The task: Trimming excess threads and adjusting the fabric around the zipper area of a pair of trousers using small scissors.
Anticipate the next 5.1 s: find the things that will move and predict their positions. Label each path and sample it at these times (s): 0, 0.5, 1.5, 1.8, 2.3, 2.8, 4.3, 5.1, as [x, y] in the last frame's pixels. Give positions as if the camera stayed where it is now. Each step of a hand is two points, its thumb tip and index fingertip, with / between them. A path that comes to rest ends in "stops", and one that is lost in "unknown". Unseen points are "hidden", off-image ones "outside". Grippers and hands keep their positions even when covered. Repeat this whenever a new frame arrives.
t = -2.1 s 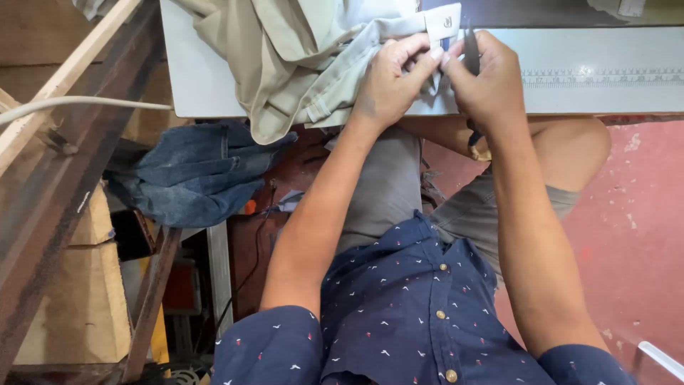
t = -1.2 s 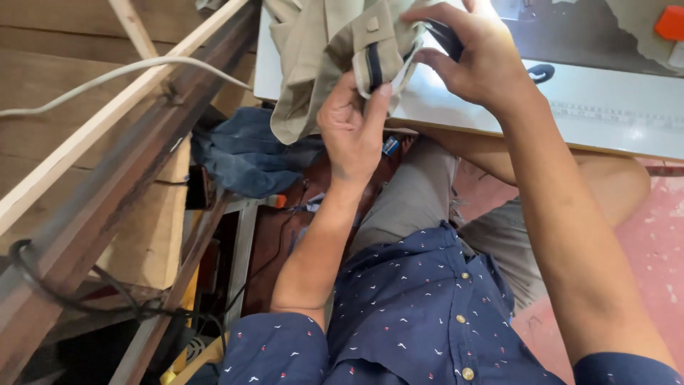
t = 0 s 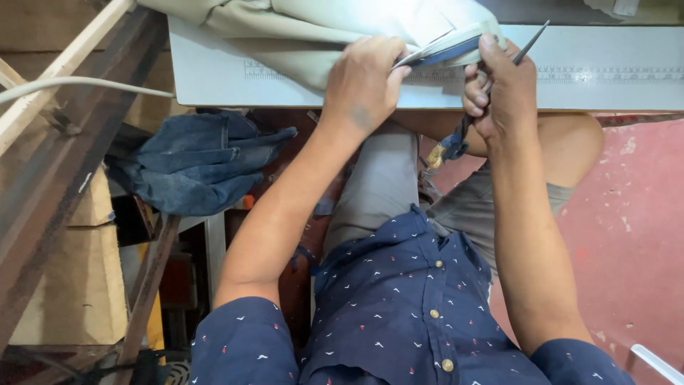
beige trousers: [326, 30] [321, 43] [321, 52] stops
small black scissors: [492, 86] [509, 99] [456, 87] [456, 86] [451, 85] [452, 83] [447, 81] [439, 75]
left hand: [404, 70]/[394, 65] [414, 58]/[406, 73] [412, 53]/[400, 68] [412, 52]/[403, 68] [409, 51]/[398, 67] [413, 49]/[398, 63] [407, 51]/[404, 65] [408, 45]/[388, 61]
right hand: [485, 36]/[481, 61] [533, 64]/[524, 56] [438, 77]/[456, 90] [436, 78]/[454, 90] [434, 75]/[450, 88] [436, 71]/[452, 83] [434, 72]/[444, 82] [428, 66]/[438, 75]

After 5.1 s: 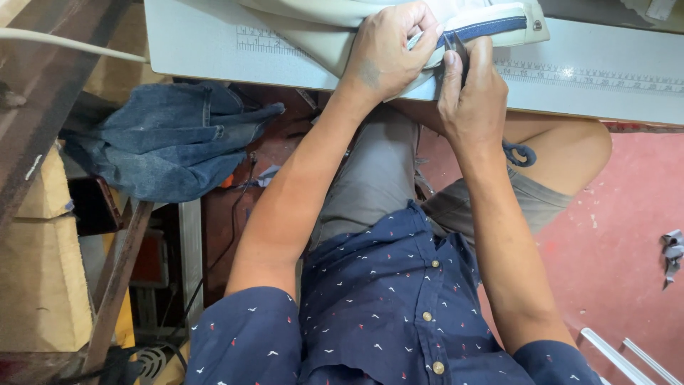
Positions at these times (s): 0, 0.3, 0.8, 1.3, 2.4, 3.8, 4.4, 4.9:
beige trousers: [326, 24] [328, 21] [324, 25] [331, 24] [322, 13] [348, 10] [337, 6] [308, 7]
small black scissors: [464, 66] [465, 64] [475, 62] [471, 90] [457, 99] [527, 89] [491, 93] [493, 109]
left hand: [434, 26]/[409, 43] [430, 27]/[409, 44] [430, 35]/[415, 49] [446, 50]/[439, 57] [460, 39]/[455, 41] [485, 42]/[478, 53] [511, 23]/[460, 44] [487, 47]/[436, 34]
right hand: [454, 54]/[463, 65] [453, 50]/[462, 63] [466, 45]/[471, 63] [454, 51]/[460, 68] [473, 53]/[480, 86] [500, 65]/[504, 63] [480, 60]/[477, 79] [477, 74]/[482, 105]

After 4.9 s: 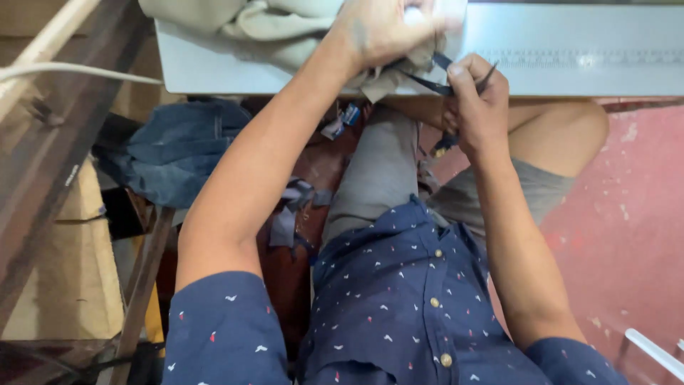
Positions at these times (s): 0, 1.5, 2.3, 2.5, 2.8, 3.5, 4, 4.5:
beige trousers: [294, 27] [309, 30] [305, 30] [304, 23] [279, 8] [310, 13] [325, 19] [323, 23]
small black scissors: [470, 98] [490, 85] [485, 63] [476, 65] [479, 46] [503, 29] [504, 56] [494, 76]
left hand: [458, 43]/[410, 37] [447, 43]/[432, 42] [434, 46]/[414, 44] [439, 24]/[428, 20] [387, 1]/[399, 3] [472, 25]/[470, 38] [476, 25]/[475, 36] [475, 30]/[480, 38]
right hand: [451, 68]/[460, 96] [465, 62]/[461, 65] [454, 56]/[460, 58] [453, 58]/[458, 56] [453, 24]/[454, 31] [493, 30]/[500, 28] [494, 45]/[505, 56] [485, 52]/[504, 60]

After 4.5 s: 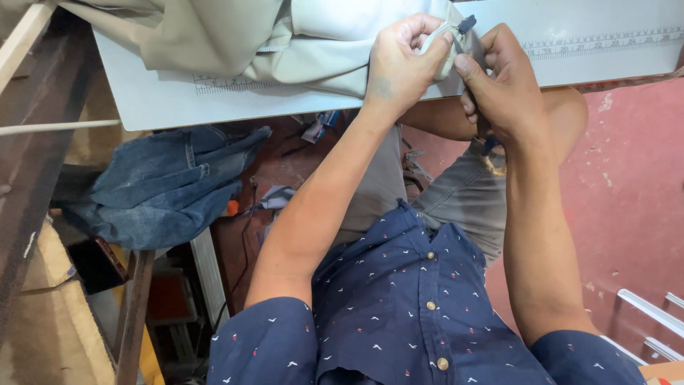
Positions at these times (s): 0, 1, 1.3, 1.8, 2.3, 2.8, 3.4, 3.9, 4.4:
beige trousers: [283, 41] [280, 39] [280, 35] [286, 41] [286, 53] [287, 57] stops
small black scissors: [470, 80] [466, 89] [464, 92] [501, 72] [487, 83] [480, 90] stops
left hand: [445, 33]/[451, 41] [445, 39]/[453, 39] [447, 38]/[455, 37] [445, 59]/[469, 35] [436, 56]/[432, 41] [434, 61]/[427, 46] [434, 60]/[427, 46] [432, 55]/[422, 38] [433, 54]/[420, 40]
right hand: [458, 55]/[479, 63] [459, 48]/[470, 63] [459, 49]/[470, 67] [463, 54]/[474, 41] [461, 51]/[463, 64] [458, 58]/[460, 73] stops

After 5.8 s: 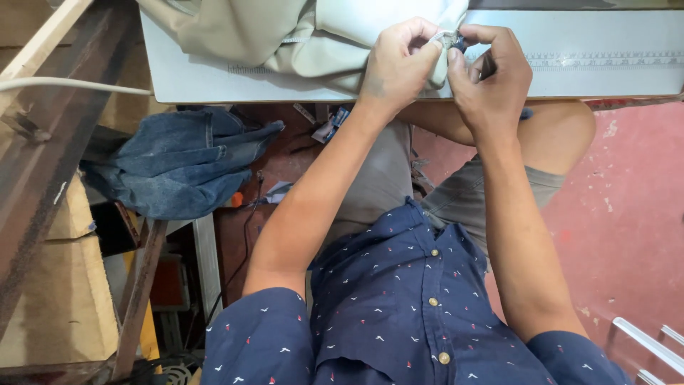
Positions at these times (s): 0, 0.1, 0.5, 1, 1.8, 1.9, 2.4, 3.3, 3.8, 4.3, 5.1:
small black scissors: [488, 66] [487, 65] [487, 58] [485, 47] [503, 40] [502, 38] [502, 35] [493, 51] [491, 33] [491, 30] [508, 40]
left hand: [435, 49]/[444, 53] [434, 44]/[440, 50] [445, 41]/[438, 44] [435, 36]/[417, 37] [444, 34]/[427, 41] [443, 34]/[427, 43] [443, 33]/[428, 43] [443, 35]/[430, 49] [441, 40]/[429, 44] [437, 39]/[423, 44] [444, 37]/[429, 45]
right hand: [460, 54]/[462, 37] [464, 52]/[463, 37] [468, 47]/[463, 29] [462, 45]/[467, 20] [480, 31]/[478, 37] [481, 30]/[479, 37] [480, 28]/[481, 35] [463, 38]/[463, 36] [471, 34]/[474, 40] [469, 34]/[468, 39] [474, 27]/[479, 22]

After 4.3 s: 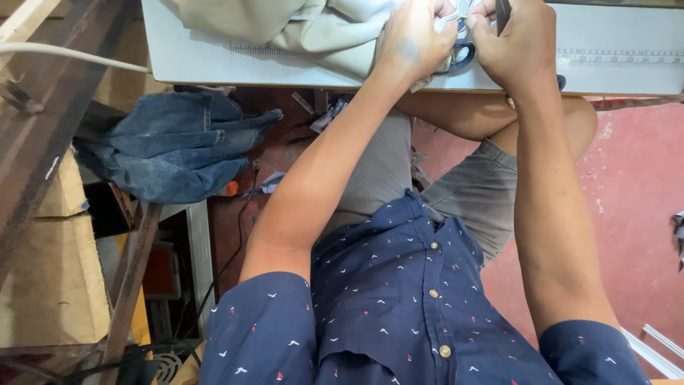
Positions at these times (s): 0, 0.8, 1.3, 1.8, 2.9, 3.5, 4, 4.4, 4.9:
beige trousers: [310, 24] [316, 18] [316, 14] [321, 14] [325, 12] [321, 18] [319, 22] [319, 20] [322, 13]
small black scissors: [502, 21] [519, 32] [520, 43] [501, 87] [523, 60] [513, 62] [513, 66] [515, 73] [496, 95]
left hand: [448, 29]/[433, 33] [456, 25]/[440, 33] [458, 24]/[449, 35] [460, 23]/[445, 37] [463, 59]/[494, 29] [465, 46]/[475, 28] [466, 47]/[478, 29] [460, 38]/[476, 24] [466, 22]/[468, 33]
right hand: [479, 25]/[478, 30] [486, 17]/[491, 12] [489, 16]/[490, 12] [519, 30]/[507, 35] [502, 34]/[504, 36] [502, 36]/[497, 44] [500, 37]/[496, 45] [505, 34]/[490, 34] [517, 37]/[498, 35]

